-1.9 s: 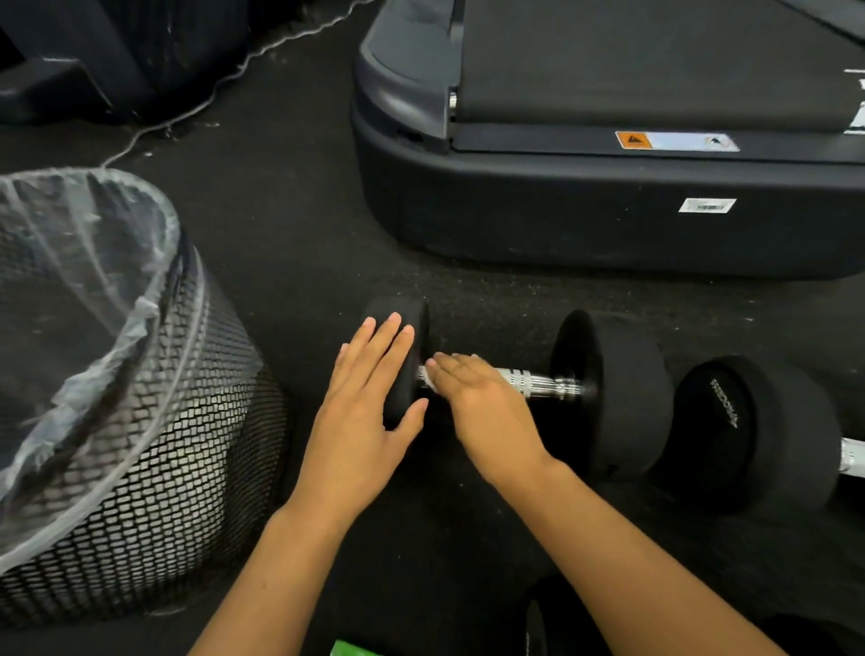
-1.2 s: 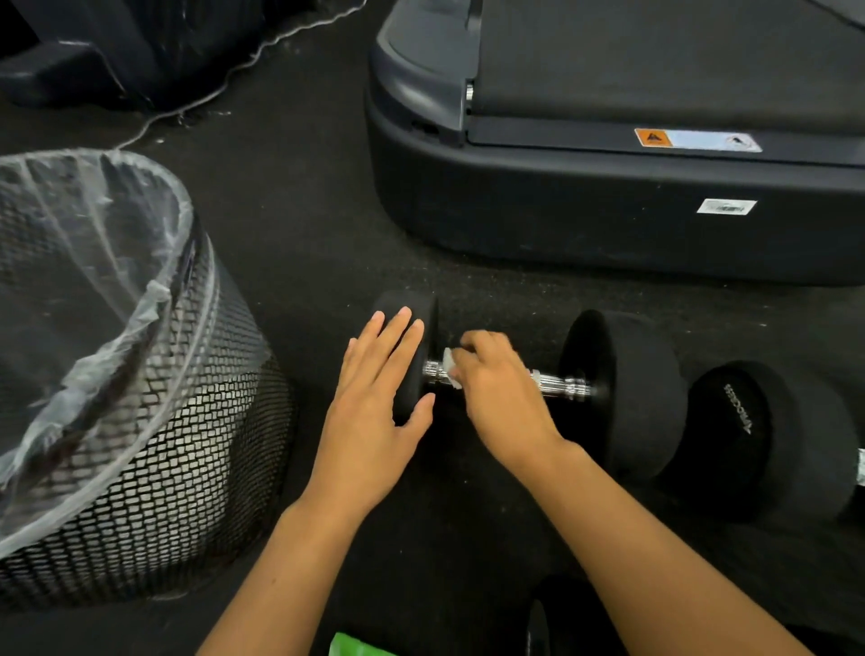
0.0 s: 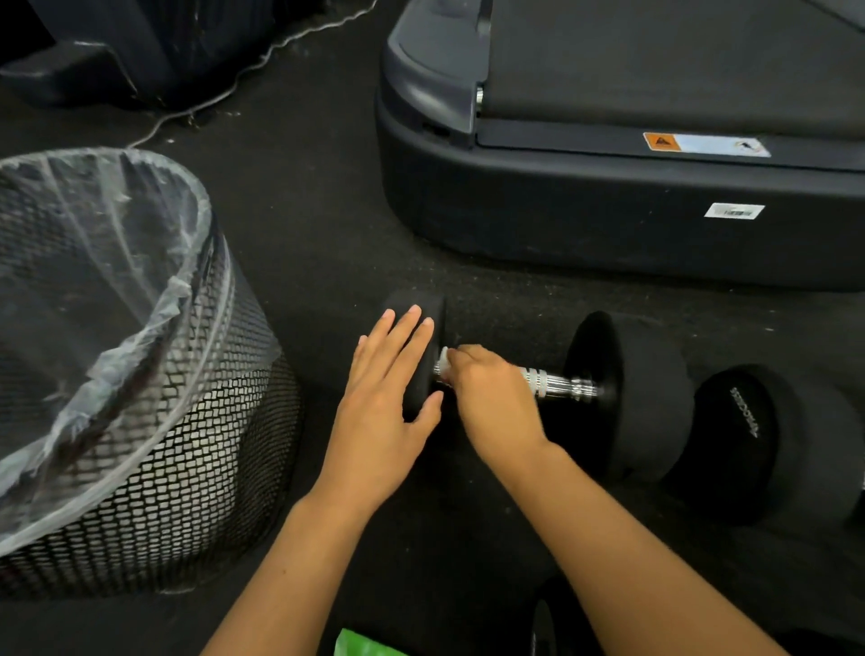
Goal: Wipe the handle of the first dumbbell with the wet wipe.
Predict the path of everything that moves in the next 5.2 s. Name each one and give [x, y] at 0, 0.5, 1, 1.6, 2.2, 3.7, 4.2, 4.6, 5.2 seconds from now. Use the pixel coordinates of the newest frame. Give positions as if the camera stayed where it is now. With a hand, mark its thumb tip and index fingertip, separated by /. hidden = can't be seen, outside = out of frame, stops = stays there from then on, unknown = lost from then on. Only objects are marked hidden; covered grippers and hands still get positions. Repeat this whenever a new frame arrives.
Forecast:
white wet wipe: [443, 363] [456, 362] [453, 368] [461, 368] [470, 368] [465, 384] [447, 374] [469, 384] [512, 390]
left hand: [440, 395]/[428, 313] [438, 400]/[426, 318] [437, 396]/[425, 315] [438, 395]/[427, 314] [439, 393]/[428, 313] [438, 397]/[426, 317] [439, 394]/[427, 317] [440, 396]/[428, 315] [511, 401]/[508, 328]
right hand: [451, 374]/[445, 360] [463, 363]/[457, 358] [456, 372]/[450, 363] [449, 377]/[437, 350] [487, 369]/[467, 350] [479, 381]/[460, 344] [475, 406]/[450, 362] [487, 386]/[458, 337] [529, 388]/[520, 381]

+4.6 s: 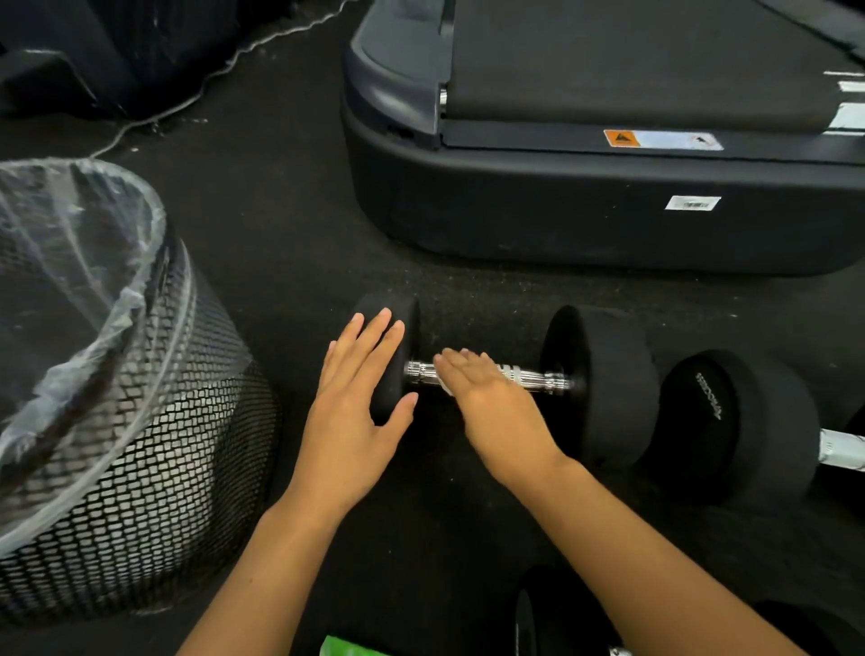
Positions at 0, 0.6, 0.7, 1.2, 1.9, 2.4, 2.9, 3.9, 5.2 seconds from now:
white wet wipe: [445, 383] [485, 386] [495, 377] [503, 381] [537, 384] [546, 386] [551, 373] [543, 374] [540, 368]
left hand: [415, 396]/[399, 316] [483, 397]/[476, 324] [496, 386]/[501, 330] [476, 403]/[496, 363] [520, 390]/[535, 359] [531, 398]/[541, 368] [550, 359]/[547, 370] [539, 371]/[545, 356] [537, 362]/[536, 355]
right hand: [463, 384]/[432, 336] [502, 383]/[493, 376] [511, 374]/[504, 368] [586, 341]/[581, 314] [577, 364]/[593, 313] stops

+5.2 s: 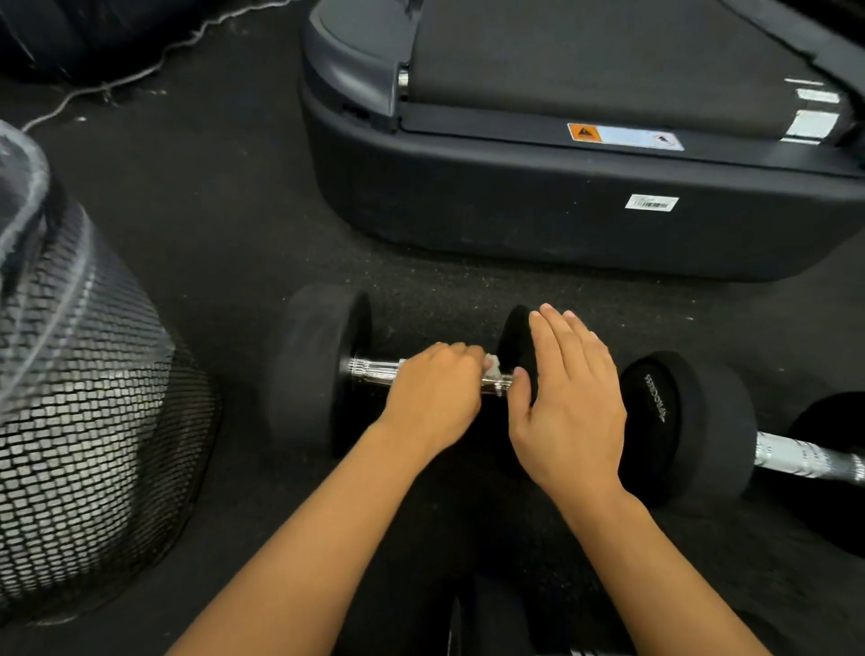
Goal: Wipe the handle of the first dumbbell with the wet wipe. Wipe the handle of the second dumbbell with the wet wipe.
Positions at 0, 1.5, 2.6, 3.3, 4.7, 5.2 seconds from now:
white wet wipe: [489, 367] [463, 377] [462, 381] [440, 377] outside [532, 644]
left hand: [486, 360]/[486, 352] [454, 381]/[463, 375] [454, 385]/[458, 366] [433, 399]/[435, 362] outside/[536, 620] outside/[536, 621]
right hand: [523, 364]/[542, 312] [521, 362]/[539, 309] [523, 362]/[542, 312] [520, 363]/[535, 313] outside/[531, 641] outside/[532, 615]

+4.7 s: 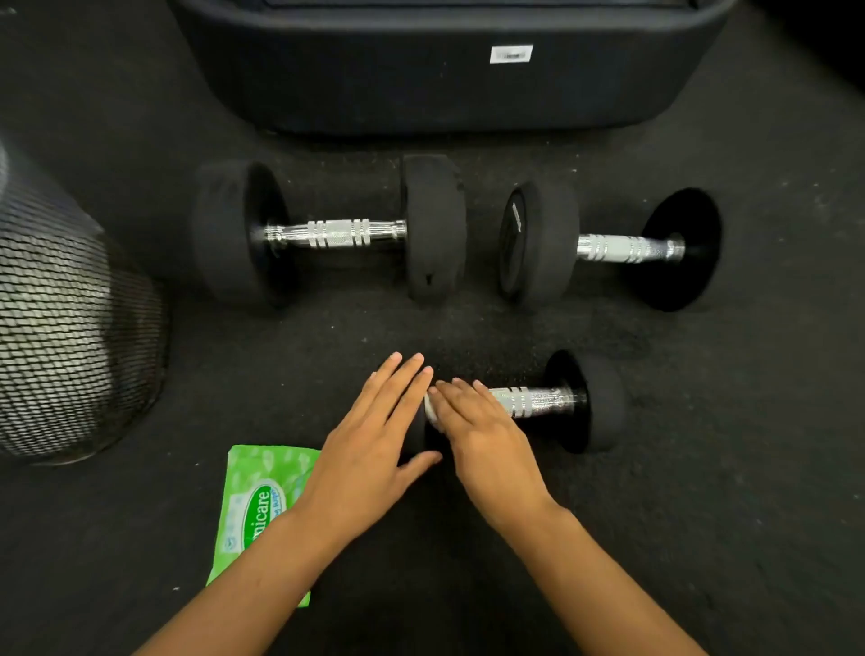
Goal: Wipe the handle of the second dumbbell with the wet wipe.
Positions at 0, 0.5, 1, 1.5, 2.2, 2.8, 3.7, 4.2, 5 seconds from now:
right hand: [451, 436]/[435, 395] [452, 419]/[436, 383] [445, 416]/[437, 394] [440, 408]/[428, 399] [437, 384]/[435, 390] [447, 417]/[436, 389] [449, 417]/[441, 383] [454, 413]/[443, 387] [440, 419]/[429, 386]

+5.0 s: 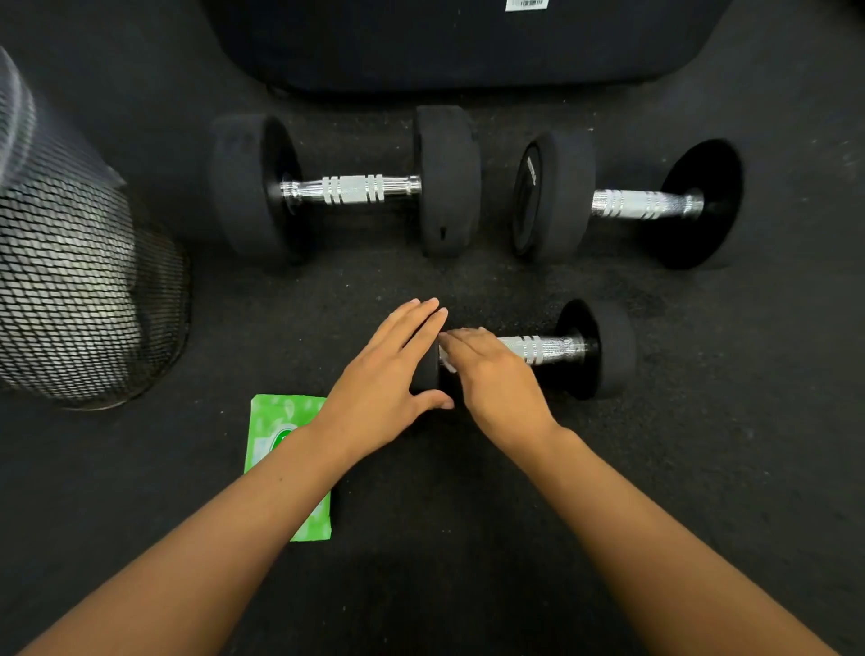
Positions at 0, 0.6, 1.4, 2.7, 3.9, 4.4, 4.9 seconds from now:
white wet wipe: [447, 358] [469, 357] [464, 353] [485, 348] [460, 363] [479, 352] [494, 349]
right hand: [454, 370]/[444, 339] [484, 363]/[466, 351] [459, 343]/[445, 339] [500, 346]/[485, 346] [475, 371]/[461, 344] [495, 360]/[473, 335] [508, 349]/[484, 338]

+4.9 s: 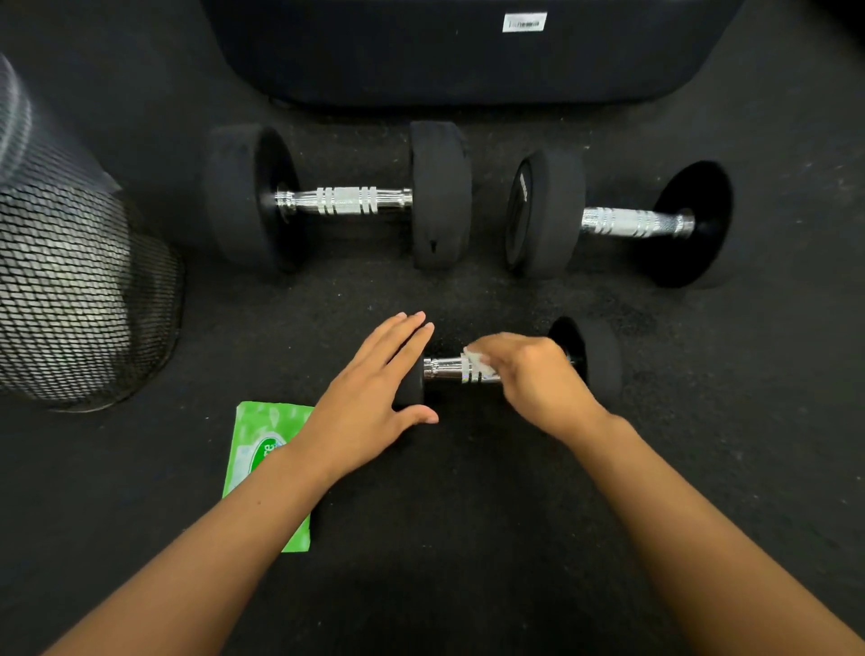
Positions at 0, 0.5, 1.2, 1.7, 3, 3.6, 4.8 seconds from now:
white wet wipe: [480, 363] [486, 378] [497, 369] [505, 373] [509, 383] [517, 370] [523, 352]
left hand: [437, 412]/[429, 319] [480, 395]/[455, 301] [461, 397]/[479, 350] [479, 382]/[487, 357] [483, 387]/[497, 368] [494, 371]/[519, 332] [507, 358]/[517, 347]
right hand: [494, 362]/[470, 351] [498, 378]/[477, 359] [567, 353]/[585, 308] [574, 350]/[580, 316] stops

